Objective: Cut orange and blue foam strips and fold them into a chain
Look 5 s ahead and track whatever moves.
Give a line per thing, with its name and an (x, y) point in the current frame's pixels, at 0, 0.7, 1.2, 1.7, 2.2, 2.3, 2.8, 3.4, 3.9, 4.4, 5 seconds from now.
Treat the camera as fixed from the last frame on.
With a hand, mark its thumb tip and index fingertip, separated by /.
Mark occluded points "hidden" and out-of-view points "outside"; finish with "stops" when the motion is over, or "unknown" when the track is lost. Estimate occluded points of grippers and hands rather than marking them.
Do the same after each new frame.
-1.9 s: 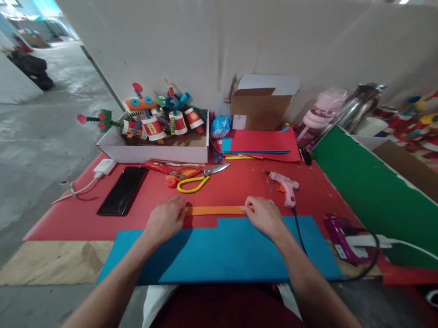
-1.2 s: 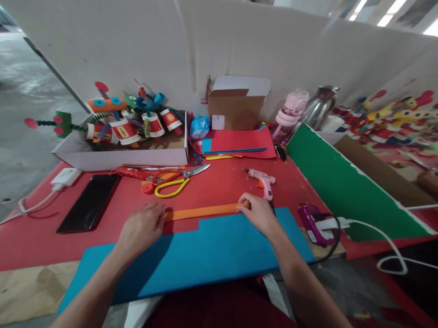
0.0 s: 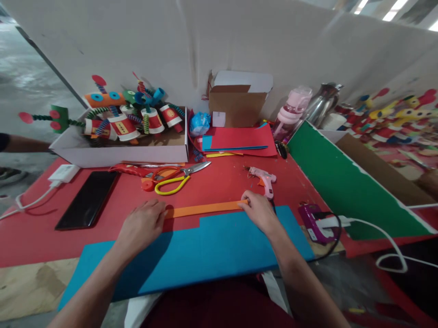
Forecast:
left hand: (165, 208)/(164, 214) (162, 217)/(191, 207) (163, 218)/(191, 209) (163, 218)/(188, 212) (161, 217)/(192, 210) (161, 217)/(192, 210) (167, 218)/(189, 210) (142, 240)/(159, 219) (189, 241)/(176, 213) (163, 245)/(155, 219) (161, 243)/(156, 219)

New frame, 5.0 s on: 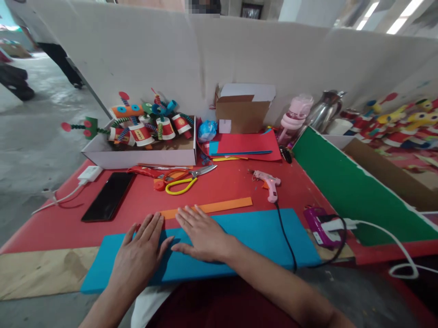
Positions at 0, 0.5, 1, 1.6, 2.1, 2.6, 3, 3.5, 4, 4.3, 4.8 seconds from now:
long orange foam strip: (205, 209) (205, 208) (209, 196) (230, 200) (225, 201) (224, 200) (226, 201) (224, 202) (220, 202) (225, 201) (226, 200)
red utility knife: (146, 172) (146, 172) (146, 172) (146, 172) (146, 172) (146, 172) (146, 172) (146, 172) (146, 172) (152, 172) (118, 172)
left hand: (170, 237)/(165, 216) (169, 235)/(164, 216) (173, 213)/(178, 215) (195, 213)/(197, 207) (152, 202)/(149, 208) (156, 177)/(166, 176) (172, 218)/(187, 209) (170, 220)/(186, 208) (155, 195)/(167, 185) (145, 171)/(154, 171) (113, 173)/(118, 171)
right hand: (171, 249)/(176, 214) (231, 218)/(235, 195) (226, 238)/(226, 210) (191, 223)/(195, 196) (193, 226)/(192, 201) (191, 227)/(188, 205) (192, 230)/(191, 205) (235, 220)/(232, 202) (216, 219)/(213, 195) (194, 208)/(191, 193) (199, 204)/(194, 191)

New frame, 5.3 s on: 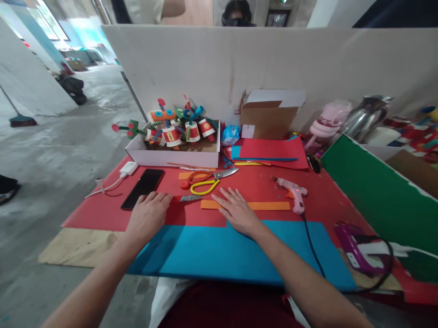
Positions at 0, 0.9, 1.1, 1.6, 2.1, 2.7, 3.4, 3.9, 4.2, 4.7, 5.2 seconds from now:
long orange foam strip: (248, 206) (248, 205) (249, 206) hidden hidden (249, 205) (239, 204) stops
red utility knife: (175, 199) (181, 207) (183, 208) (181, 210) (184, 208) (186, 210) (178, 209) stops
left hand: (164, 204)/(171, 199) (169, 211)/(180, 204) (170, 213)/(182, 204) (168, 214)/(181, 205) (169, 215)/(182, 206) (171, 217)/(184, 207) (163, 217)/(176, 206) stops
right hand: (219, 208)/(213, 195) (215, 215)/(209, 200) (215, 216)/(209, 200) unknown

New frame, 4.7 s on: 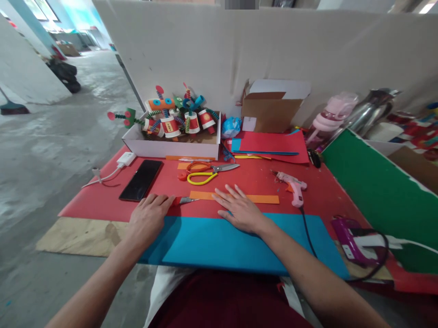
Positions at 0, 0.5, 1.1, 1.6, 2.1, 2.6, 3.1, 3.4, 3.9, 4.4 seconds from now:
red utility knife: (176, 200) (176, 200) (176, 201) (176, 201) (179, 201) (183, 201) (188, 203) (188, 203) (184, 198) (185, 198)
left hand: (160, 207)/(173, 197) (161, 206)/(173, 197) (161, 207)/(174, 198) (161, 208)/(174, 198) (165, 207)/(176, 197) (170, 207)/(182, 198) (175, 208)/(186, 198) (175, 209)/(186, 198) (171, 205)/(182, 195) (171, 204)/(183, 193)

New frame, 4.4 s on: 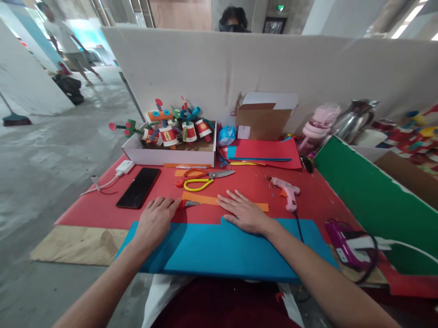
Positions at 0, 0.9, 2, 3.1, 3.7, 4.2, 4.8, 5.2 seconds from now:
red utility knife: (181, 204) (187, 206) (196, 206) (196, 205) (200, 207) (200, 205) stops
left hand: (167, 210)/(179, 199) (172, 211)/(186, 202) (183, 211)/(194, 201) (182, 210)/(192, 201) (186, 213)/(195, 202) (187, 212)/(197, 202) (188, 210)/(199, 200) (190, 211)/(202, 202)
right hand: (223, 217)/(215, 201) (223, 219)/(216, 200) (222, 219)/(215, 199) (222, 220)/(216, 198) (222, 215)/(219, 195) (232, 225)/(226, 206) unknown

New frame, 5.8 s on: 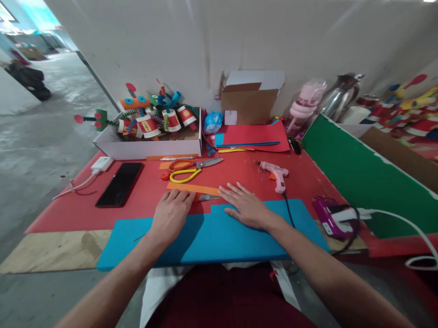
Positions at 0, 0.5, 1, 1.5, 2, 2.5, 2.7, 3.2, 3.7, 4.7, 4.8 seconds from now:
long orange foam strip: hidden hidden (210, 190) (211, 190) (211, 190) (210, 190) (211, 192) (209, 187) (211, 190) (200, 195) (193, 191)
red utility knife: (196, 198) (186, 197) (197, 196) (201, 197) (203, 196) (205, 197) (207, 199) (187, 201) (175, 198) (160, 185) (144, 179)
left hand: (182, 203)/(193, 193) (171, 203)/(184, 193) (182, 201)/(193, 190) (187, 202)/(196, 192) (189, 203)/(199, 193) (191, 203)/(202, 194) (193, 204)/(204, 195) (170, 209)/(184, 197) (159, 206)/(171, 194) (158, 187)/(156, 190) (148, 184)/(145, 187)

